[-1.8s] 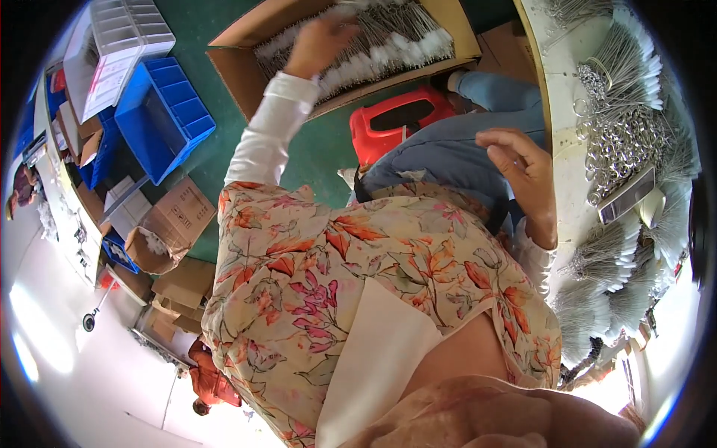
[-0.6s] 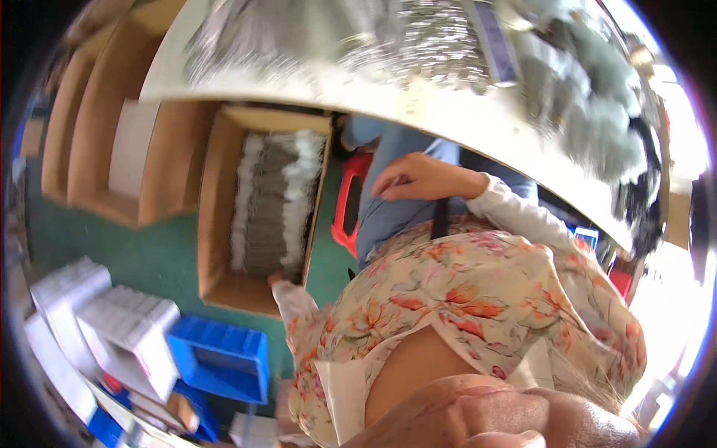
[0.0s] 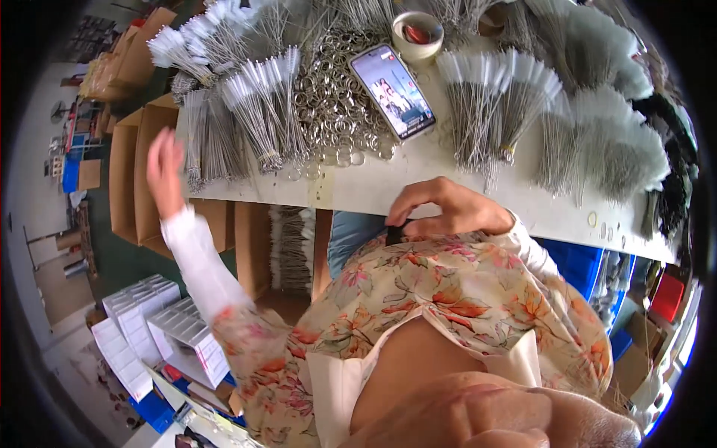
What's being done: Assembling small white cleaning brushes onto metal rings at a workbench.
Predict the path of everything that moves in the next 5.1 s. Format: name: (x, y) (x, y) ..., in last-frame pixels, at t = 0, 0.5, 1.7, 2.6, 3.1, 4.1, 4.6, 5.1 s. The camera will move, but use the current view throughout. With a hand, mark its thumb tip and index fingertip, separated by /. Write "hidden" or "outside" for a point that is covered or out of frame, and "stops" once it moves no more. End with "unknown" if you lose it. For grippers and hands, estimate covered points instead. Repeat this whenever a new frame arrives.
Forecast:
thick white-bristled wire brush: hidden hidden hidden (312, 28) (316, 38) (281, 99) (319, 90) (348, 87)
left hand: (168, 141)/(168, 130) outside/(275, 5) (260, 12)/(256, 17) (307, 68)/(339, 71) (318, 85)/(352, 79) (294, 135)/(319, 131) (330, 126)/(356, 123) (396, 128)/(392, 127)
right hand: (409, 232)/(394, 220) (499, 178)/(485, 168) outside (604, 33)/(606, 35) outside outside unknown

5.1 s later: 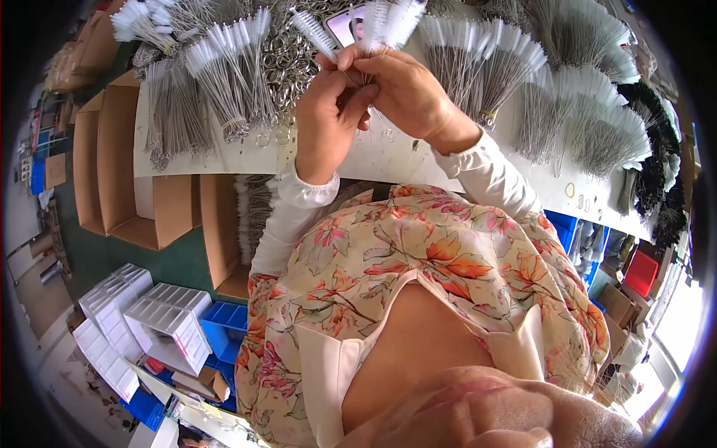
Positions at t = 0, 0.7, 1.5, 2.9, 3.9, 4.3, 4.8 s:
bunch of white wire brushes: (383, 34) (445, 127) (443, 179) hidden (490, 140) (480, 152) (469, 163)
metal ring: hidden hidden hidden (374, 127) (382, 144) (378, 118) (370, 112)
left hand: (371, 88)/(367, 87) (362, 123)/(340, 88) (393, 165)/(392, 149) (373, 112)/(387, 100) (381, 143)/(396, 127) (376, 123)/(377, 89) (370, 119)/(381, 89)
right hand: (361, 83)/(345, 71) (463, 33)/(437, 39) (427, 187)/(428, 191) (401, 136)/(393, 129) (404, 175)/(395, 162) (416, 114)/(402, 119) (392, 121)/(385, 121)

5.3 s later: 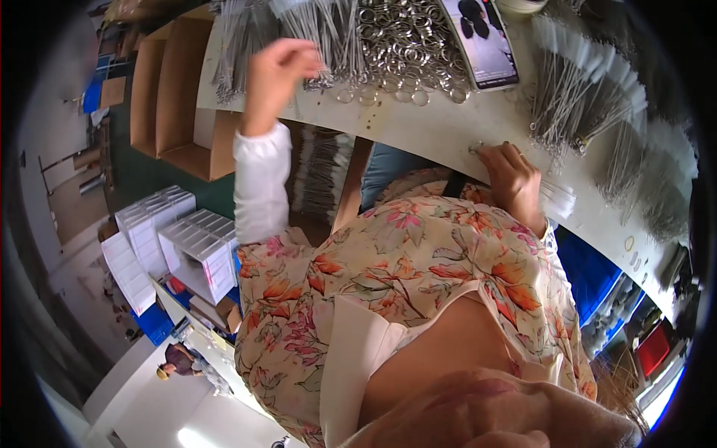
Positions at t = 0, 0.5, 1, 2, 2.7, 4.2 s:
bunch of white wire brushes: (538, 188) (524, 168) stops
metal ring: (476, 147) (456, 148) stops
thin white-bristled wire brush: hidden hidden (234, 25) (238, 31) outside outside
left hand: (309, 50)/(315, 45) (277, 37)/(266, 39) (251, 47)/(250, 51) (250, 45)/(249, 47) outside/(300, 7) (301, 27)/(328, 26)
right hand: (490, 156)/(486, 149) (490, 154)/(491, 148) (572, 76)/(579, 76) (578, 65)/(580, 60) (669, 185)/(665, 172) unknown

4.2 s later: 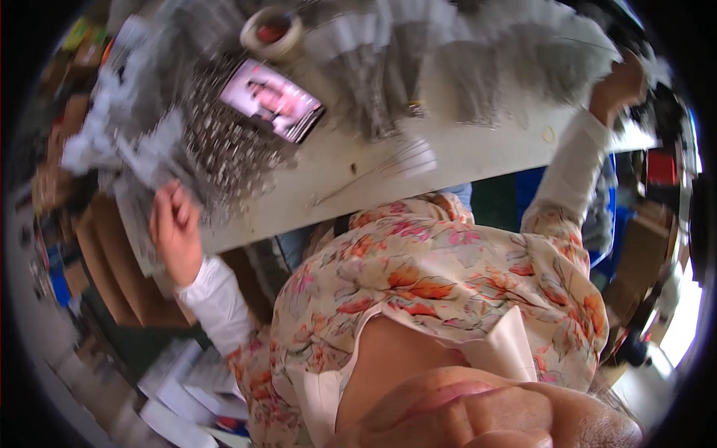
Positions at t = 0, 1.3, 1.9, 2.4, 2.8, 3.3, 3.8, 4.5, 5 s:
bunch of white wire brushes: (381, 170) (381, 170) (381, 170) (400, 163) (343, 197) (333, 213) (326, 204) (332, 202) (328, 197)
metal ring: (315, 202) (315, 202) (314, 191) (314, 182) (323, 175) (312, 170) (311, 212) (311, 238) (311, 239)
bunch of thin white wire brushes: (605, 50) (369, 154) (538, 154) (409, 149) (399, 162) (356, 167) (388, 172) (385, 170) (389, 166)
left hand: (158, 196)/(174, 182) (363, 208)/(332, 117) (313, 186)/(298, 181) (309, 179)/(306, 179) (313, 176)/(319, 162) (297, 171)/(291, 149) (228, 196)/(234, 183) (306, 245)/(302, 241) (309, 241)/(303, 228)
right hand: (619, 55)/(619, 47) (353, 163)/(342, 161) (470, 149)/(473, 148) (333, 188)/(334, 182) (345, 178)/(345, 174) (325, 170)/(323, 176) (332, 182)/(331, 175) stops

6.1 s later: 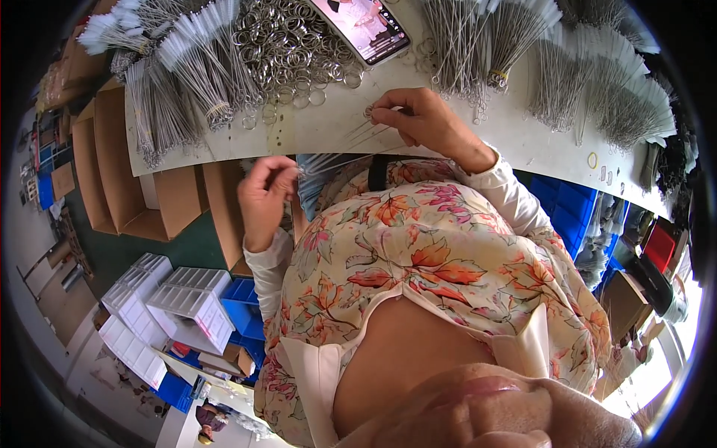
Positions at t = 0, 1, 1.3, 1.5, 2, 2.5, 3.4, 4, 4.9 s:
bunch of white wire brushes: (358, 146) (458, 105) (471, 109) (470, 111) (470, 112) (400, 108) (388, 118) (385, 121) (383, 120)
metal ring: (300, 170) (319, 71) (322, 72) (322, 76) (327, 74) (347, 54) (349, 56) (343, 60) (353, 62)
bunch of thin white wire brushes: (431, 125) (450, 112) (462, 116) (463, 117) (463, 118) (406, 71) (408, 74) (455, 80) (457, 100)
left hand: (296, 173)/(295, 167) (310, 62)/(318, 54) (312, 67)/(315, 51) (316, 84)/(318, 57) (325, 84)/(327, 55) (340, 72)/(335, 35) (337, 66)/(342, 31) (339, 68)/(336, 35) (352, 66)/(360, 34)
right hand: (378, 114)/(377, 117) (354, 108)/(352, 98) (367, 114)/(356, 104) (365, 116)/(353, 104) (362, 113)/(351, 103) (363, 49)/(351, 65) (366, 60)/(358, 54) (374, 61)/(370, 51) (383, 78)/(373, 65)

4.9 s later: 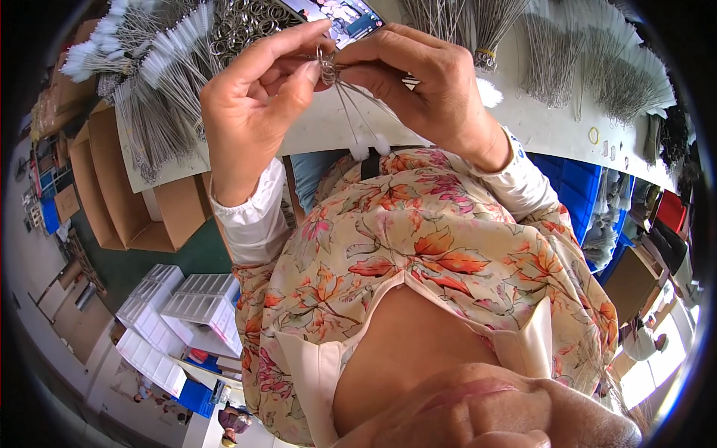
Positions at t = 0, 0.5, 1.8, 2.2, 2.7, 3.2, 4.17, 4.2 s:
bunch of white wire brushes: (361, 114) (366, 119) (359, 85) (339, 69) (210, 120) (249, 245) hidden hidden
metal ring: (322, 58) (320, 72) (291, 24) outside (211, 155) hidden hidden hidden
bunch of thin white wire brushes: (437, 84) (395, 97) (369, 81) (350, 72) (211, 117) (249, 245) hidden hidden
left hand: (321, 63)/(325, 29) (301, 56)/(319, 48) (268, 22)/(297, 3) outside (216, 165)/(231, 153) (226, 247)/(226, 239) (190, 240)/(187, 231) (169, 236)/(164, 227)
right hand: (356, 70)/(343, 59) (361, 78)/(355, 68) (354, 57)/(336, 50) (303, 28)/outside (219, 37)/(224, 66) (267, 129)/(261, 141) (329, 84)/(320, 91) (337, 72)/(326, 79)

